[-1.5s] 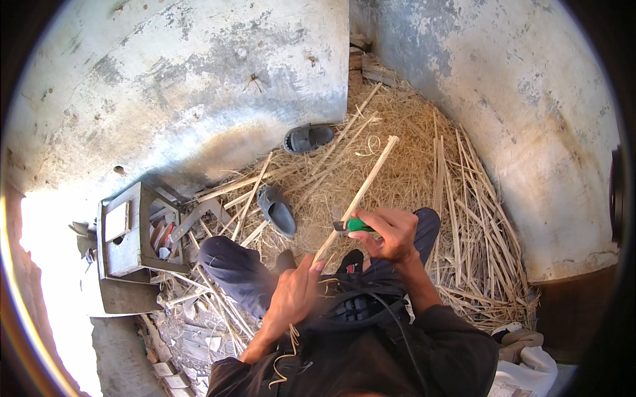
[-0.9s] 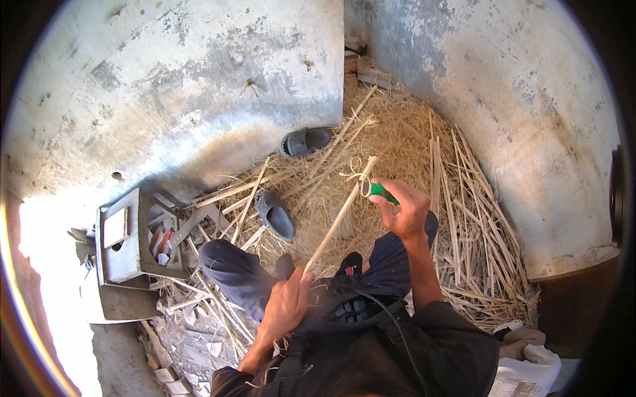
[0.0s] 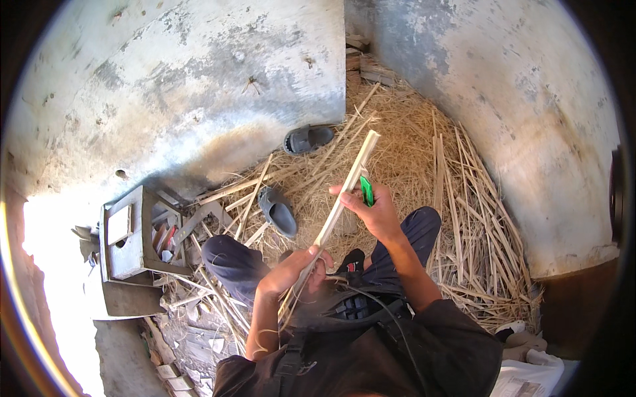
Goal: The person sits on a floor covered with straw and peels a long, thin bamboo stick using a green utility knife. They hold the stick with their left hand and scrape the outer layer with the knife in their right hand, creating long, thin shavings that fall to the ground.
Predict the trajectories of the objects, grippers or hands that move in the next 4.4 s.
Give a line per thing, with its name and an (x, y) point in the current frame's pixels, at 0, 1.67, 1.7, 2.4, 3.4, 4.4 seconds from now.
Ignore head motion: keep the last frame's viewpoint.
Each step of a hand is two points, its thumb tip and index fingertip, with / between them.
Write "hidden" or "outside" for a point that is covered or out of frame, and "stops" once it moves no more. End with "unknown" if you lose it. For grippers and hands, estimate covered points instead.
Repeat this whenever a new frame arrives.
long thin bamboo stick: (333, 218) (377, 209) (376, 209) (359, 201) (351, 181) (353, 184)
green utility knife: (367, 190) (447, 153) (447, 153) (413, 164) (366, 223) (353, 228)
left hand: (313, 244)/(329, 265) (269, 247)/(268, 243) (277, 254)/(276, 249) (348, 247)/(339, 212) (332, 238)/(334, 230) (329, 247)/(329, 234)
right hand: (342, 194)/(335, 187) (439, 131)/(426, 127) (437, 131)/(424, 127) (380, 167)/(374, 156) (357, 235)/(354, 207) (344, 239)/(349, 213)

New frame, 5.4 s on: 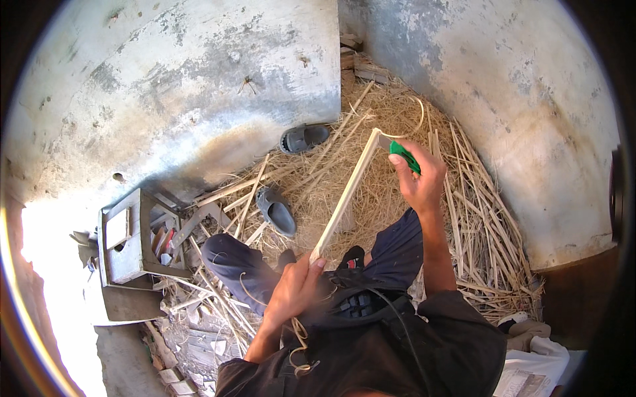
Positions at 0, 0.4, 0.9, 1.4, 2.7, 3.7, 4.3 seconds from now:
long thin bamboo stick: (342, 202) (336, 190) (351, 173) (352, 176) (360, 182) (335, 206) (354, 276)
green utility knife: (401, 153) (361, 198) (345, 219) (348, 216) (357, 218) (394, 163) (408, 179)
left hand: (321, 260)/(320, 262) (318, 248)/(318, 246) (325, 240)/(317, 229) (326, 242)/(316, 229) (330, 247)/(321, 245) (321, 264)/(317, 267) (334, 300)/(314, 312)
right hand: (392, 154)/(397, 142) (352, 204)/(355, 185) (334, 232)/(343, 209) (338, 228)/(347, 204) (346, 229)/(354, 202) (379, 168)/(384, 160) (391, 181)/(378, 185)

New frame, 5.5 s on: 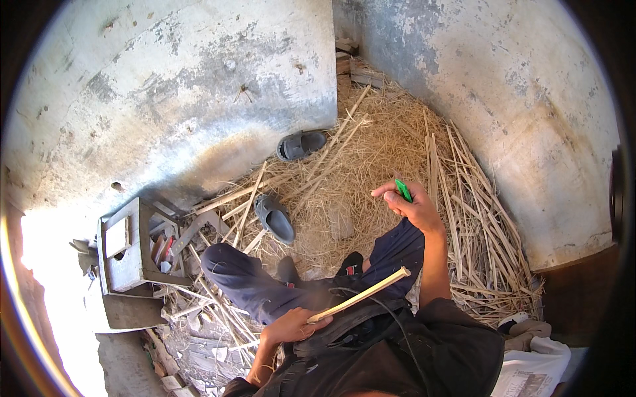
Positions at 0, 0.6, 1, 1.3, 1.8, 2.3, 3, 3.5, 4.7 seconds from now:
long thin bamboo stick: (356, 298) (326, 206) (359, 195) (353, 187) (357, 185) (361, 186) (347, 203) (341, 209) (331, 225)
green utility knife: (403, 190) (409, 186) (371, 216) (365, 216) (357, 228) (362, 226) (395, 187) (389, 187) (439, 148)
left hand: (332, 319)/(313, 327) (310, 256)/(303, 256) (328, 249)/(314, 236) (325, 248)/(314, 244) (327, 247)/(313, 247) (330, 253)/(318, 239) (321, 262)/(313, 258) (317, 267)/(310, 266) (308, 284)/(303, 286)
right hand: (385, 195)/(374, 195) (410, 188)/(387, 180) (358, 225)/(361, 203) (353, 225)/(356, 200) (344, 237)/(347, 210) (351, 234)/(355, 206) (384, 190)/(390, 172) (377, 191)/(383, 172) (438, 151)/(427, 145)

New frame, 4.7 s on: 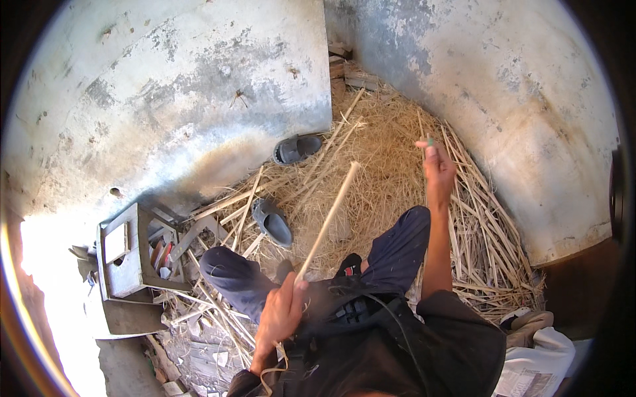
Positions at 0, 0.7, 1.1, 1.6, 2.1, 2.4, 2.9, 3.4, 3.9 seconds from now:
long thin bamboo stick: (326, 224) (343, 188) (344, 185) (354, 183) (346, 221) (337, 199) (347, 198) (341, 211) (346, 216)
green utility knife: (430, 145) (342, 233) (338, 235) (344, 233) (450, 142) (374, 211) (357, 216) (382, 190) (398, 175)
left hand: (305, 283)/(300, 285) (318, 252)/(304, 251) (319, 250)/(307, 245) (319, 251)/(310, 250) (318, 276)/(307, 274) (314, 263)/(303, 261) (320, 261)/(309, 257) (317, 269)/(305, 268) (316, 276)/(308, 274)
right hand: (429, 148)/(419, 143) (329, 245)/(341, 226) (327, 247)/(339, 228) (333, 245)/(346, 222) (441, 145)/(440, 147) (360, 216)/(368, 205) (342, 226)/(356, 211) (367, 194)/(379, 186) (382, 176)/(395, 167)

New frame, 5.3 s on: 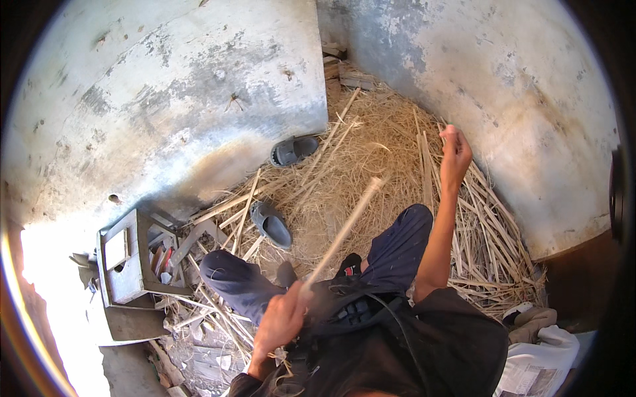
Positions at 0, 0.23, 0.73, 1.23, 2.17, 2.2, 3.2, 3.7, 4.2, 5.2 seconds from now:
long thin bamboo stick: (339, 238) (309, 202) (319, 195) (318, 184) (358, 220) (363, 226) (334, 182) (333, 192) (338, 217) (329, 182)
green utility knife: (449, 133) (404, 157) (347, 216) (338, 227) (407, 148) (414, 145) (339, 234) (349, 215) (383, 169) (333, 235)
left hand: (304, 290)/(303, 292) (289, 271)/(292, 281) (303, 252)/(311, 268) (302, 250)/(305, 263) (322, 272)/(317, 278) (323, 274)/(318, 280) (307, 243)/(317, 249) (304, 252)/(311, 265) (309, 269)/(312, 288) (307, 246)/(317, 252)
right hand: (442, 130)/(434, 134) (402, 160)/(399, 161) (334, 228)/(341, 210) (331, 239)/(331, 216) (394, 152)/(395, 146) (401, 148)/(401, 144) (329, 243)/(336, 226) (339, 223)/(345, 209) (372, 171)/(377, 163) (323, 247)/(331, 227)

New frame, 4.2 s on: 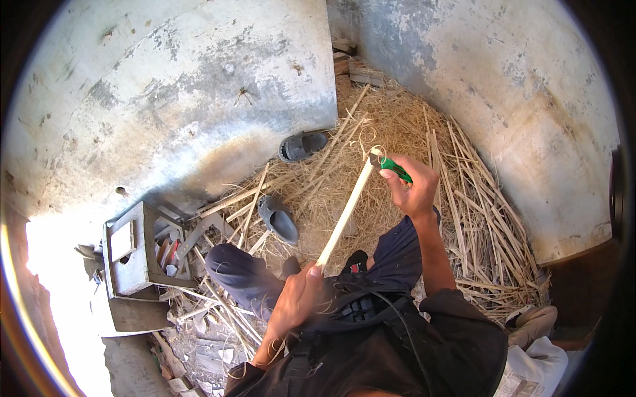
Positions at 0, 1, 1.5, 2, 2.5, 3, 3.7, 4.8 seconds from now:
long thin bamboo stick: (346, 213) (338, 178) (337, 180) (344, 206) (335, 188) (345, 173) (342, 192) (344, 181)
green utility knife: (393, 167) (341, 232) (344, 227) (394, 165) (363, 209) (344, 229) (369, 194) (347, 224)
left hand: (315, 265)/(318, 284) (315, 242)/(324, 249) (316, 249)/(315, 242) (320, 267)/(314, 263) (318, 256)/(308, 248) (325, 244)/(314, 238) (324, 255)/(311, 253) (323, 249)/(309, 247)
right hand: (382, 168)/(387, 160) (330, 243)/(338, 224) (333, 238)/(342, 218) (384, 163)/(388, 158) (351, 215)/(355, 200) (333, 240)/(339, 221) (358, 198)/(363, 185) (336, 235)/(341, 215)

